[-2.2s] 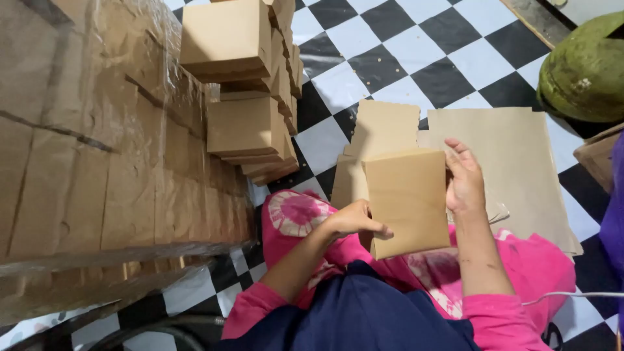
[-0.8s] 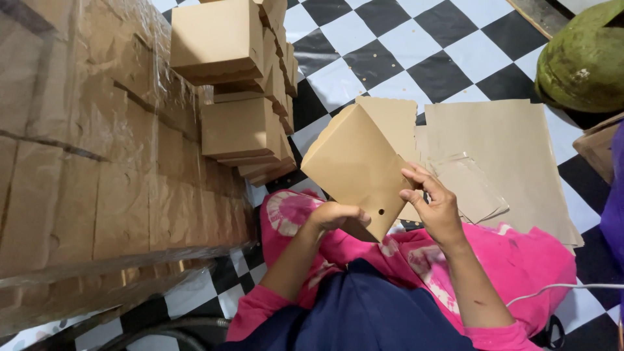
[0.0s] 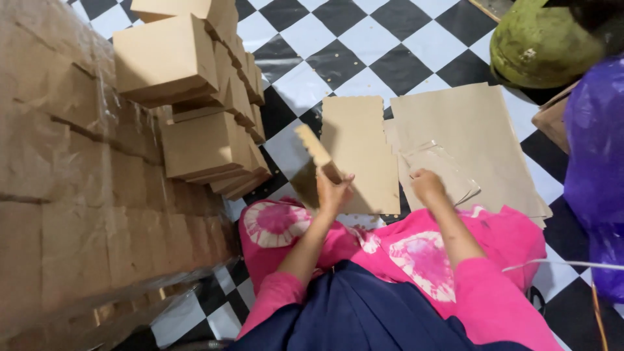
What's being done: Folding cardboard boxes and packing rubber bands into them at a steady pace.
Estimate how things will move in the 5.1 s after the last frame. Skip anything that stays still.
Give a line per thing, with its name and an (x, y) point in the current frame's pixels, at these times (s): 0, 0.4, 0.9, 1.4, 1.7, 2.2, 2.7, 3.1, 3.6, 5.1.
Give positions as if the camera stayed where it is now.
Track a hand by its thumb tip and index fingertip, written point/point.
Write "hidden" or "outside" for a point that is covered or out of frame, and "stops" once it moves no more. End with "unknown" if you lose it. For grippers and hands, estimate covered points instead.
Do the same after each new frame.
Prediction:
brown cardboard box: (320, 164) (339, 171) (346, 181) (345, 171) (345, 171) (352, 180) (359, 180) (361, 183) (355, 183) (365, 197)
small paper liner sheet: (444, 174) (435, 174) (435, 176) (378, 199) (356, 188) (352, 192) (349, 197) (358, 194) (349, 194) hidden
left hand: (352, 176)/(322, 163) (361, 219)/(345, 183) (364, 221)/(365, 220) (371, 195)/(346, 156) (341, 177)/(336, 172) (334, 190)/(330, 185) (338, 197)/(328, 184) (339, 193)/(335, 182) (334, 183)/(326, 174) (323, 190)/(335, 176)
right hand: (416, 181)/(414, 176) (460, 182)/(462, 177) (454, 189)/(459, 184) (401, 211)/(389, 201) (389, 182)/(389, 171) (377, 188)/(377, 185) (372, 194)/(372, 198) (350, 205)/(339, 202) (356, 198)/(356, 197) (393, 191)/(394, 174)

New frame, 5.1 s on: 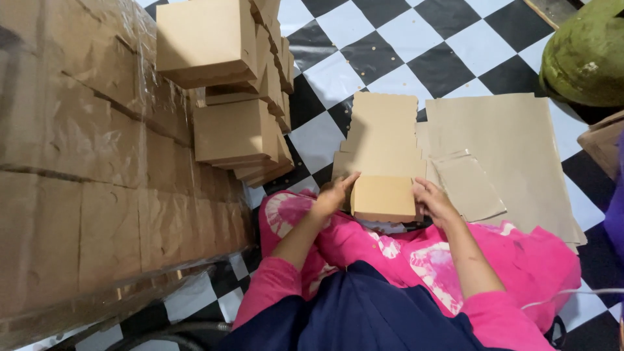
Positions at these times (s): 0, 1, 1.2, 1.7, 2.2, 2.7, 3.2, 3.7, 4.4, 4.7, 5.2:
brown cardboard box: (384, 198) (379, 193) (379, 195) (381, 195) (382, 191) (351, 137) (231, 118) (216, 117) stops
left hand: (342, 186)/(357, 173) (365, 202)/(348, 190) (364, 203)/(349, 192) (365, 201)/(350, 191) (363, 192)/(354, 184) (330, 184)/(345, 184) (346, 192)/(351, 184) (346, 188)/(335, 178) (341, 189)/(337, 181) (339, 184)/(332, 172) (340, 168)/(337, 169)
right hand: (415, 195)/(417, 178) (403, 195)/(413, 185) (404, 195)/(412, 186) (405, 200)/(409, 190) (406, 193)/(406, 194) (382, 156)/(387, 138) (262, 124)/(272, 128) (387, 193)/(388, 183) (416, 204)/(413, 196) (385, 213)/(377, 211) (371, 213)/(368, 213)

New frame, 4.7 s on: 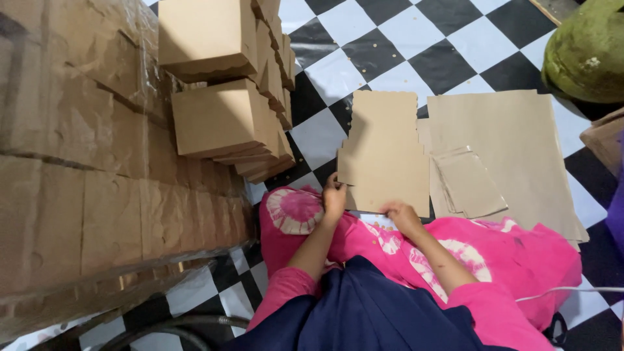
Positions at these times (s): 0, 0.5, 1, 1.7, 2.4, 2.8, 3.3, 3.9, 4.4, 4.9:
die-cut cardboard box blank: (383, 154) (386, 153) (398, 139) (404, 135) (385, 153) (385, 152) (394, 147) (387, 157) (389, 152) (387, 144)
left hand: (343, 185)/(337, 172) (345, 169)/(341, 170) (349, 167)/(334, 151) (331, 169)/(347, 167) (364, 191)/(364, 182) (391, 229)/(370, 203) (379, 203)/(375, 189) (365, 201)/(366, 198) (366, 194)/(364, 197) (366, 187)/(367, 184)
right hand: (390, 214)/(381, 213) (375, 214)/(373, 215) (440, 184)/(442, 181) (441, 178)/(444, 175) (402, 213)/(403, 199) (404, 203)/(406, 198) (409, 198)/(411, 195) (412, 211)/(400, 199) (402, 201)/(409, 205) (401, 200)/(426, 186)

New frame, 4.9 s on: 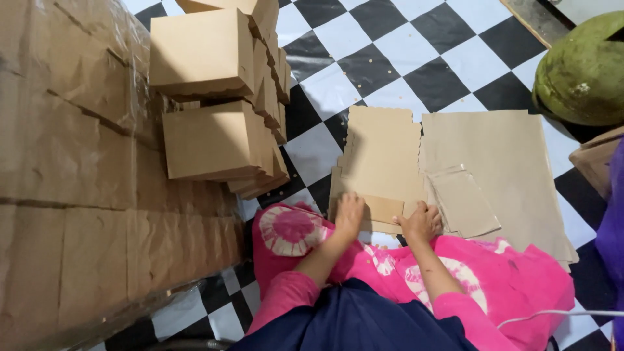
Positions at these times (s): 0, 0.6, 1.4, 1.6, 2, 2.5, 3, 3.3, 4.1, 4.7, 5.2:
die-cut cardboard box blank: (382, 166) (381, 165) (395, 172) (388, 173) (382, 179) (382, 182) (382, 177) (381, 177) (381, 179) (380, 181) (378, 189)
left hand: (360, 205)/(361, 202) (376, 223)/(381, 208) (385, 226)/(383, 227) (376, 212)/(364, 208) (384, 244)/(370, 210) (362, 227)/(356, 208) (382, 246)/(365, 217) (384, 244)/(365, 208) (363, 211)/(348, 189) (353, 196)/(348, 190) (347, 203)/(344, 197)
right hand: (395, 219)/(419, 206) (381, 213)/(397, 202) (407, 203)/(409, 201) (411, 203)/(413, 201) (404, 219)/(410, 220) (403, 222)/(417, 223) (401, 222)/(414, 222) (400, 217)/(409, 220) (413, 202)/(428, 194) (411, 205)/(424, 196) (406, 210)/(408, 200)

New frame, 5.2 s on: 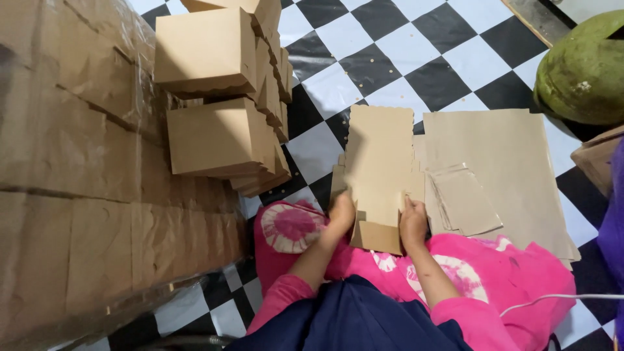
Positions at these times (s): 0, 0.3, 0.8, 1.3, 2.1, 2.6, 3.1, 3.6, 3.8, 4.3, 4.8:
die-cut cardboard box blank: (378, 187) (377, 187) (376, 186) (376, 193) (375, 190) (375, 193) (375, 191) (374, 198) (374, 200) (375, 210) (376, 208)
left hand: (347, 201)/(344, 195) (364, 201)/(355, 190) (357, 209)/(358, 192) (353, 195)/(345, 177) (345, 178)/(341, 169) (353, 180)/(354, 164) (353, 186)/(351, 167) (349, 173)/(352, 162) (346, 165)/(347, 162) (346, 176)/(350, 175) (356, 180)/(359, 168)
right hand: (406, 207)/(408, 197) (395, 215)/(392, 203) (394, 214)/(390, 198) (400, 186)/(412, 175) (393, 161)/(392, 175) (389, 177)/(394, 171) (388, 185)/(388, 170) (392, 171)/(383, 159) (390, 171)/(385, 153) (388, 175)/(386, 170) (384, 176)/(377, 165)

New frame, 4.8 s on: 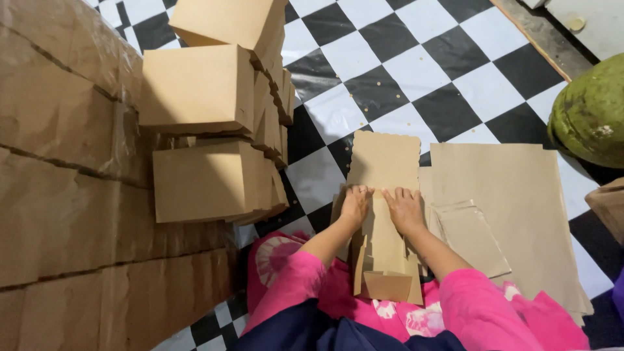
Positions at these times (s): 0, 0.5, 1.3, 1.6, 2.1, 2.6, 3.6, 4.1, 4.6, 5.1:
die-cut cardboard box blank: (384, 238) (384, 240) (373, 241) (374, 242) (379, 247) (390, 260) (385, 256) (377, 224) (375, 232) (388, 223)
left hand: (364, 207)/(368, 194) (363, 210)/(355, 203) (346, 239)/(341, 236) (345, 222)/(344, 224) (355, 232)/(346, 223) (359, 227)/(356, 227) (356, 231)/(360, 230) (334, 234)/(333, 222) (359, 246)/(351, 259) (414, 240)/(422, 226)
right hand: (394, 206)/(387, 193) (408, 206)/(405, 202) (395, 222)/(398, 221) (393, 223)/(399, 223) (393, 230)/(400, 221) (401, 231)/(399, 226) (410, 228)/(399, 223) (399, 252)/(402, 247) (406, 263)/(404, 259) (438, 260)/(449, 244)

